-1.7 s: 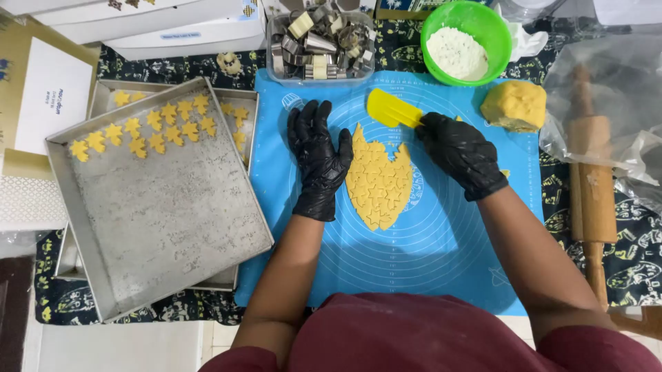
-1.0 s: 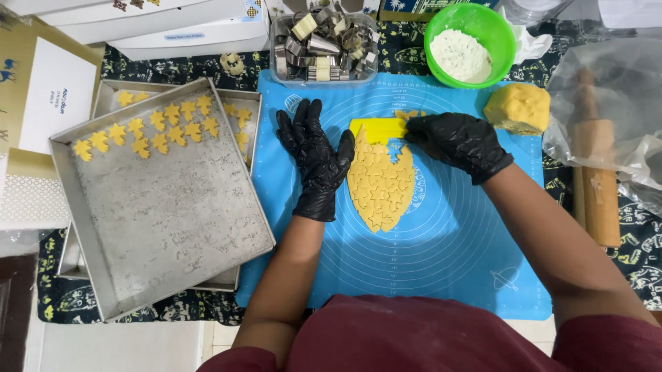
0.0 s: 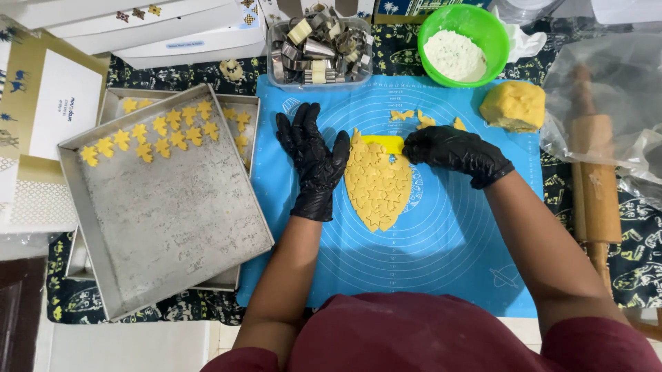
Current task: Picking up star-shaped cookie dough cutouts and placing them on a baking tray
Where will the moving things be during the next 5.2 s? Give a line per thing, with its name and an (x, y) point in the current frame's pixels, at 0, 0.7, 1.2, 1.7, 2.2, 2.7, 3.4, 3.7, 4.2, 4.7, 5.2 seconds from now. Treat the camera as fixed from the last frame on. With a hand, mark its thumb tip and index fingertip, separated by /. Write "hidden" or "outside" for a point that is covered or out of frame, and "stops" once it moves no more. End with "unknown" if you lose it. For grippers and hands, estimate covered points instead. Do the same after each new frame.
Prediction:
yellow plastic spatula: (396, 145) (399, 131) (396, 132) (406, 118) (417, 119) (424, 118) stops
star-shaped dough cutout: (363, 153) (367, 135) (364, 136) (367, 140) (352, 129) (374, 138) (382, 136) (380, 131) (174, 151) (119, 160) (121, 157)
left hand: (344, 135)/(316, 104) (332, 137)/(329, 116) (338, 150)/(341, 121) (341, 147)/(353, 119) (327, 141)/(335, 110) (339, 141)/(354, 114) (359, 151)/(365, 119) (361, 149)/(368, 120) (169, 164)/(162, 143) (138, 173)/(124, 163) (118, 177)/(113, 167)
right hand: (419, 137)/(414, 112) (416, 151)/(409, 122) (403, 163)/(409, 138) (410, 145)/(420, 131) (420, 143)/(423, 121) (390, 160)/(389, 139) (402, 147)/(409, 140) (418, 140)/(430, 121) (424, 136)/(428, 115) (425, 137)/(422, 123) (421, 140)/(418, 124)

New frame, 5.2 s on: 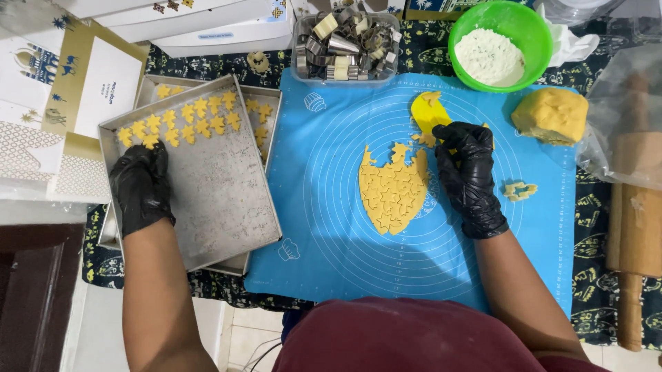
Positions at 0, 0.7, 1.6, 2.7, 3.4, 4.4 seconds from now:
star-shaped dough cutout: (399, 153) (399, 153) (399, 153) (399, 152) (389, 144) (397, 145)
left hand: (150, 158)/(146, 149) (152, 160)/(128, 152) (161, 139)/(151, 149) (396, 160)/(395, 138) (382, 135)/(383, 125) (400, 149)/(399, 129)

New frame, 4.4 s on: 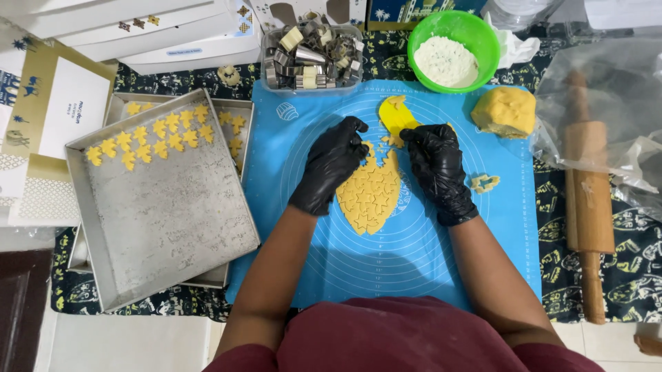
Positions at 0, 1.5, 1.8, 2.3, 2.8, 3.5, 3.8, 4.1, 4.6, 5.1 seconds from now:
yellow plastic spatula: (402, 121) (402, 121) (402, 121) (402, 121) (412, 136) (442, 137) (450, 138) (432, 156) (426, 179) (412, 161)
star-shaped dough cutout: (366, 147) (111, 165) (109, 166) stops
left hand: (369, 151)/(367, 131) (102, 165)/(86, 152) (102, 154)/(85, 133) (368, 167)/(361, 134) (359, 165)/(345, 132) (357, 165)/(344, 132) (356, 165)/(343, 133) (354, 164)/(341, 132) (323, 154)/(310, 130) (314, 156)/(313, 143)
right hand: (411, 142)/(406, 130) (409, 147)/(402, 129) (421, 135)/(415, 122) (415, 157)/(430, 133) (419, 169)/(428, 142) (462, 178)/(465, 163) (468, 176)/(472, 158) (456, 190)/(462, 176) (442, 211)/(455, 198) (425, 194)/(440, 174)

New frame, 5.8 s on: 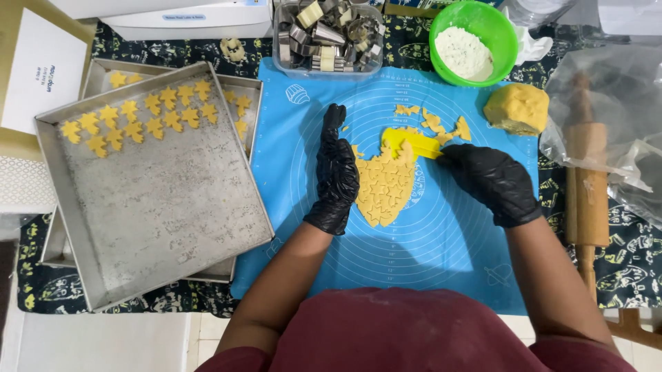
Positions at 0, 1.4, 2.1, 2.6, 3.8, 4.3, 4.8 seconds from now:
yellow plastic spatula: (424, 147) (485, 122) (427, 159) (422, 169) (429, 170) (428, 154) (427, 135)
star-shaped dough cutout: hidden hidden (402, 176) (402, 176) (402, 176) (402, 160) (387, 150)
star-shaped dough cutout: hidden hidden hidden hidden hidden (389, 149) (380, 125)
left hand: (349, 137)/(350, 120) (323, 149)/(332, 141) (323, 144)/(333, 128) (319, 138)/(321, 116) (323, 135)/(320, 107) (367, 148)/(369, 125) (340, 132)/(379, 123)
right hand: (449, 174)/(448, 143) (498, 159)/(496, 150) (443, 187)/(450, 168) (437, 183)/(451, 174) (450, 177)/(447, 192) (442, 168)/(446, 176) (442, 174)/(442, 156)

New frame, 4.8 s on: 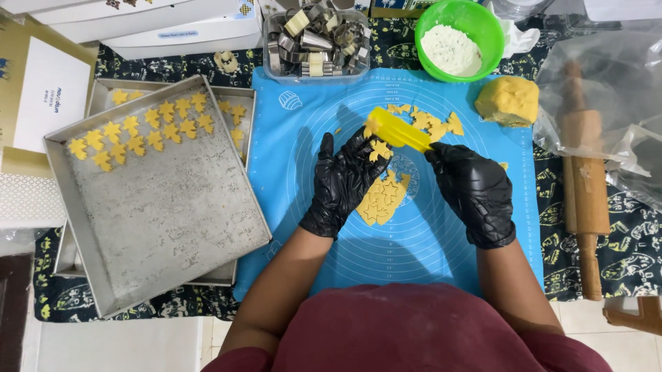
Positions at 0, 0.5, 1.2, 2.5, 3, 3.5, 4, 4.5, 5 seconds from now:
yellow plastic spatula: (409, 134) (437, 130) (439, 122) stops
star-shaped dough cutout: (380, 151) (378, 149) (388, 160) (407, 149) (272, 134) (66, 169) (80, 165) (81, 170) (97, 186)
star-shaped dough cutout: (370, 127) (396, 110) stops
left hand: (332, 136)/(370, 125) (313, 135)/(369, 118) (341, 141)/(367, 121) (390, 164)/(404, 135) (277, 161)/(273, 130) (67, 176)/(62, 167) (84, 182)/(70, 169) (73, 184)/(73, 167) (107, 191)/(98, 191)
right hand: (434, 171)/(433, 154) (449, 147)/(460, 121) (387, 163)/(394, 142) (409, 153)/(418, 130) (439, 152)/(459, 142) (448, 146)/(444, 131) (439, 144)/(431, 139) (440, 147)/(434, 145) (442, 149)/(433, 146)

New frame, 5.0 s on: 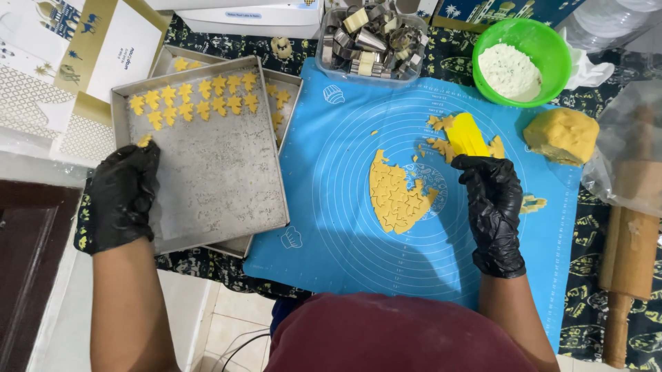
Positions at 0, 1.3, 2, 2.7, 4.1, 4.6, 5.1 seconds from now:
yellow plastic spatula: (471, 142) (471, 142) (471, 142) (493, 150) (483, 151) (489, 152) (498, 148)
star-shaped dough cutout: (144, 141) (145, 128) stops
star-shaped dough cutout: (435, 123) (435, 123) (435, 123) (447, 123) (256, 123) (257, 125) (262, 127)
left hand: (151, 147)/(143, 145) (144, 138)/(134, 138) (226, 106)/(231, 97) (450, 108)/(449, 99) (255, 121)/(248, 120) (247, 118)/(240, 116) (246, 110)/(242, 113)
right hand: (473, 171)/(465, 166) (477, 177)/(470, 170) (508, 161)/(510, 155) (481, 175)/(496, 160) (471, 179)/(489, 151) (472, 182)/(493, 149) (483, 173)/(492, 155)

